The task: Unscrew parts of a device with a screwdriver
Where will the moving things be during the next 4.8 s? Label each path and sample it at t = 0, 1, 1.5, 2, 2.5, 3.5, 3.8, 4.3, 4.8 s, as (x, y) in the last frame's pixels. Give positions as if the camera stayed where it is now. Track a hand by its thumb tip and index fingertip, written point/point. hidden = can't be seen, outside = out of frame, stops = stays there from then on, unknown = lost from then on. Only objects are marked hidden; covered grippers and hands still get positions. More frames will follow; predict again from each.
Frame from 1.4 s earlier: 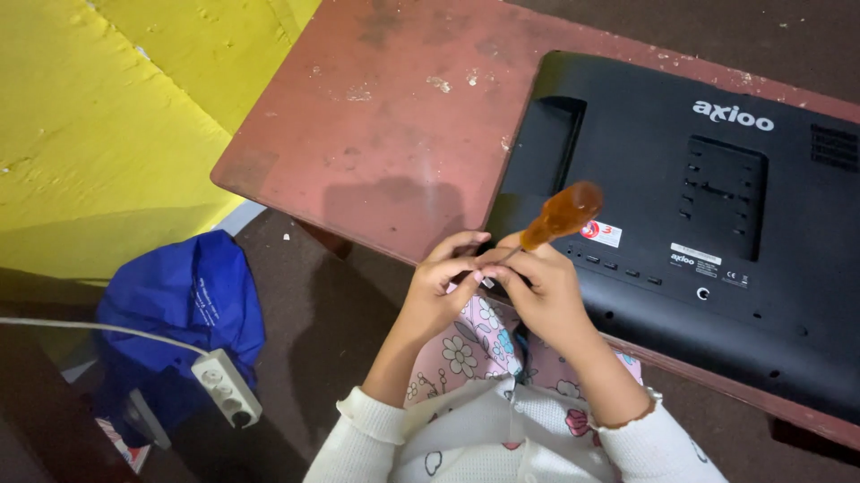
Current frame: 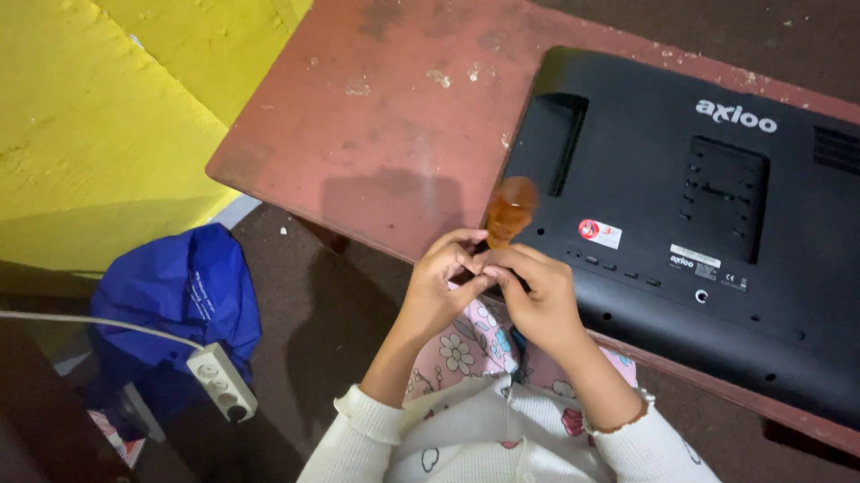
orange-handled screwdriver: (503, 228) (544, 230) (549, 242) (537, 253) (565, 224) (566, 243) (609, 232) (551, 264) (572, 249)
left hand: (495, 282)/(482, 271) (483, 273)/(487, 262) (485, 270)/(492, 264) (487, 276)/(490, 264) (474, 263)/(483, 255) (473, 258)/(483, 249) (470, 254)/(481, 247) stops
right hand: (486, 264)/(480, 265) (489, 259)/(479, 258) (496, 261)/(485, 267) (484, 268)/(483, 263) (493, 254)/(482, 252) (497, 257)/(488, 265) (505, 253)/(494, 259) (497, 266)/(473, 256) (492, 266)/(487, 263)

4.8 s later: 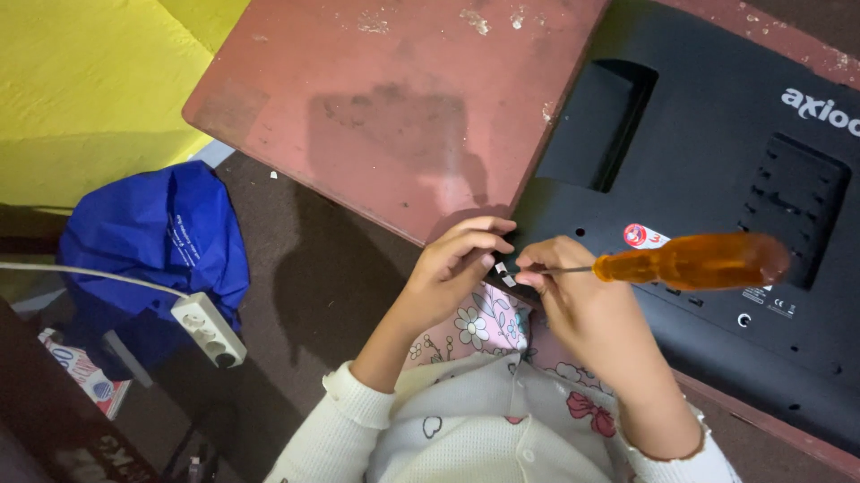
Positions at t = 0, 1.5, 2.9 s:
orange-handled screwdriver: (623, 267) (619, 252) (756, 237)
right hand: (525, 273)/(519, 268) (529, 263)/(523, 262) (623, 232)/(653, 225)

